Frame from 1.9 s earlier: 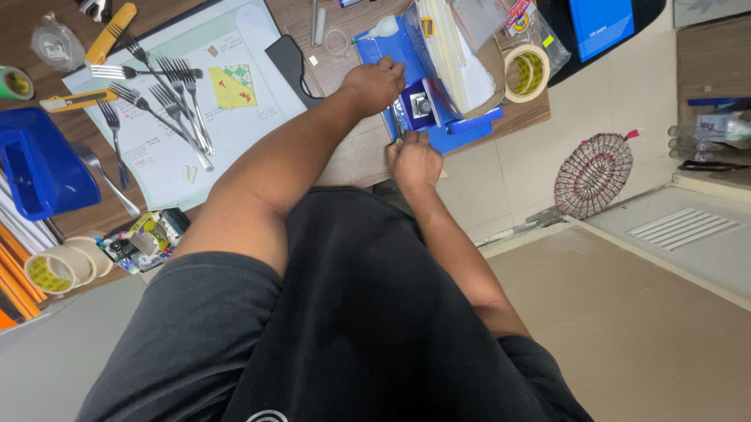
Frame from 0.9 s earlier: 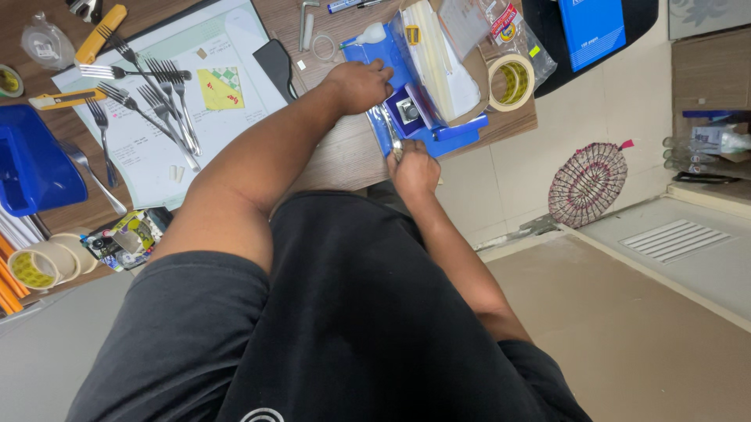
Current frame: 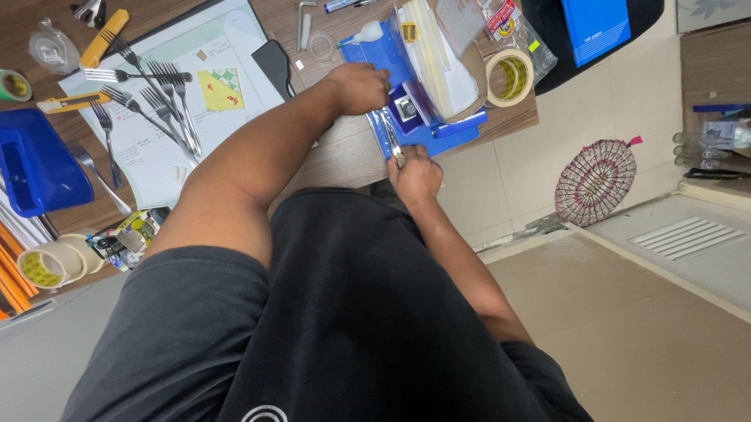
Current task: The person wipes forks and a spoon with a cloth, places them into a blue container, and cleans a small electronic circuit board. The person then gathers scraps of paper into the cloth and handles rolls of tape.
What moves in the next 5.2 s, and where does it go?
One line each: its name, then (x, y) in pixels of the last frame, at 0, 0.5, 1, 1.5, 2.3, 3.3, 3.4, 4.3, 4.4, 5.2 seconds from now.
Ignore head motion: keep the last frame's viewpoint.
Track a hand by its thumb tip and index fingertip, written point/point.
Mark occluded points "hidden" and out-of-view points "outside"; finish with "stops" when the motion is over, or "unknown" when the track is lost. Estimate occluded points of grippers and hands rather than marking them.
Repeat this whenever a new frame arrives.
bunch of metal spoons: (387, 123) (387, 125) (387, 126) (389, 123) (391, 121) (376, 101) (376, 101) (390, 111) stops
left hand: (372, 101)/(372, 103) (373, 101)/(374, 103) (371, 101)/(373, 104) (377, 96)/(378, 96) (374, 90)/(377, 91) (390, 136)/(388, 115) (396, 131)/(392, 115) (373, 72)/(355, 47) (390, 73)/(362, 44) (374, 79)/(373, 62)
right hand: (391, 157)/(402, 153) (392, 160)/(403, 152) (389, 156)/(402, 149) (392, 152)/(403, 147) (390, 149)/(405, 144) (417, 131)/(428, 125) (419, 131)/(427, 126) (392, 151)/(411, 136) (389, 148)/(409, 132) (390, 147)/(402, 136)

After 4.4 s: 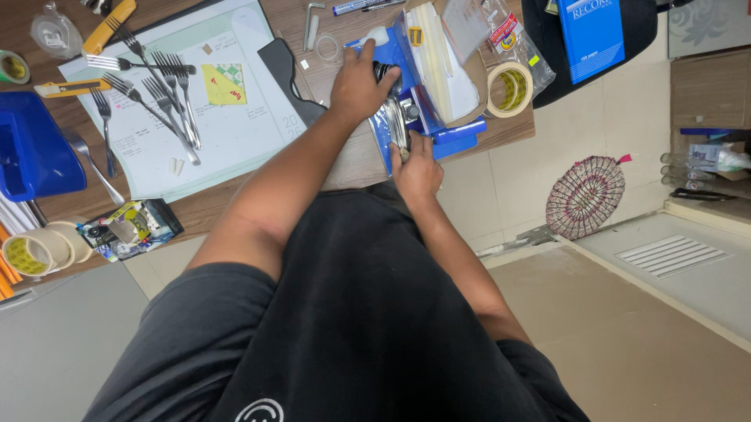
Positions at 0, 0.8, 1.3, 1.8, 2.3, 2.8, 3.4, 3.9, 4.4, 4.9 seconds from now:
left hand: (395, 72)/(369, 42) (379, 78)/(378, 61) (374, 90)/(397, 86) (380, 94)/(381, 95) stops
right hand: (392, 147)/(412, 131) (392, 146)/(404, 135) (391, 148)/(400, 140) stops

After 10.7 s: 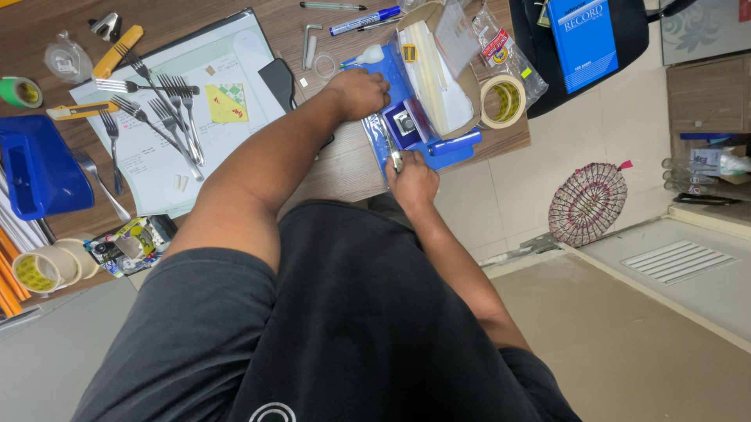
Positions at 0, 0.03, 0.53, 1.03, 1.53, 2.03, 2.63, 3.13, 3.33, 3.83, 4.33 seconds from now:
bunch of metal spoons: (386, 130) (386, 130) (385, 129) (385, 129) (379, 124) (379, 115) (381, 115) stops
black notched plastic piece: (283, 90) (283, 90) (283, 90) (283, 90) (283, 90) (283, 90) (283, 90) (283, 90) (283, 90) (307, 128) (265, 152)
left hand: (373, 103)/(376, 105) (372, 103)/(376, 105) (374, 103)/(380, 103) (371, 101)/(377, 102) (370, 95)/(369, 95) (375, 86)/(380, 81) (368, 87)/(380, 73) (365, 111)/(361, 102) (372, 165)/(363, 173) (353, 140)/(314, 134) (285, 152)/(298, 146)
right hand: (389, 160)/(401, 155) (389, 159)/(401, 155) (387, 161)/(402, 154) (389, 158)/(402, 154) (383, 152)/(395, 152) (382, 147)/(397, 147) (383, 153)/(398, 149) (404, 200)/(407, 196) (403, 193)/(402, 192) (418, 218)/(395, 213) (420, 192)/(414, 199)

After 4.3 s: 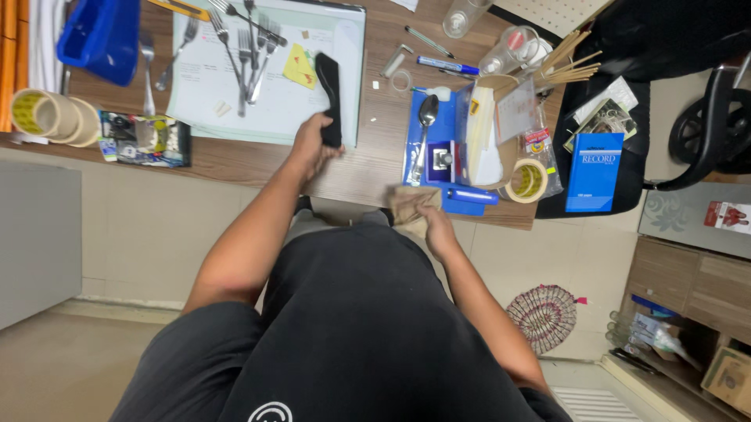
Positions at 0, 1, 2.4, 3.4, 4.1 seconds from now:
black notched plastic piece: (330, 100) (221, 182) (486, 285) (448, 217) (481, 244)
beige cloth: (413, 207) (290, 169) (567, 263) (467, 197) (529, 223)
left hand: (328, 117)/(338, 119) (238, 158)/(232, 188) (456, 254)/(450, 275) (409, 240)/(413, 207) (432, 247)/(453, 231)
right hand: (424, 206)/(414, 212) (292, 182)/(288, 150) (561, 256)/(555, 258) (494, 203)/(479, 183) (548, 217)/(524, 224)

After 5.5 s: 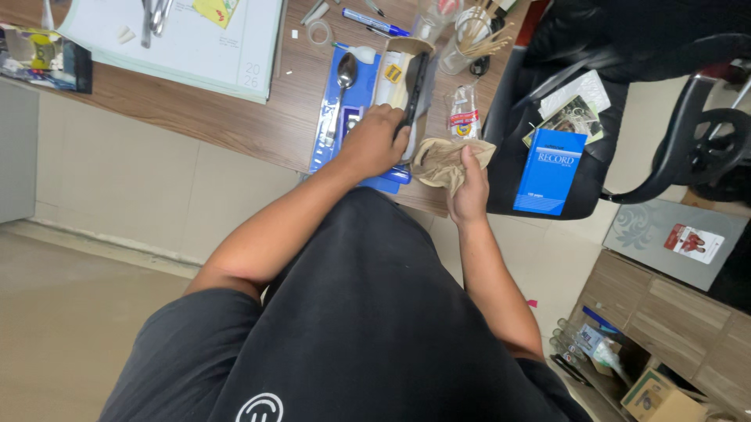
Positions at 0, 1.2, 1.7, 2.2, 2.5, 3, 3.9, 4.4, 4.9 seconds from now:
small clear tape roll: (319, 33) (339, 88) (360, 117) (389, 148) (384, 161) (310, 150) (300, 185) (382, 178) (407, 123)
beige cloth: (448, 162) (370, 129) (379, 111) (412, 141) (398, 143) (310, 167) (276, 202) (397, 169) (490, 184)
left hand: (403, 132)/(396, 121) (318, 73)/(321, 82) (350, 131)/(339, 85) (391, 162)/(391, 167) (383, 193)/(372, 151) (294, 176)/(298, 161) (273, 171)/(297, 180) (380, 186)/(388, 173) (402, 143)/(415, 113)
right hand: (470, 149)/(457, 135) (402, 124)/(379, 110) (377, 104)/(358, 105) (398, 133)/(390, 151) (385, 137)/(372, 143) (287, 155)/(296, 167) (261, 210)/(273, 176) (397, 173)/(393, 160) (496, 175)/(495, 167)

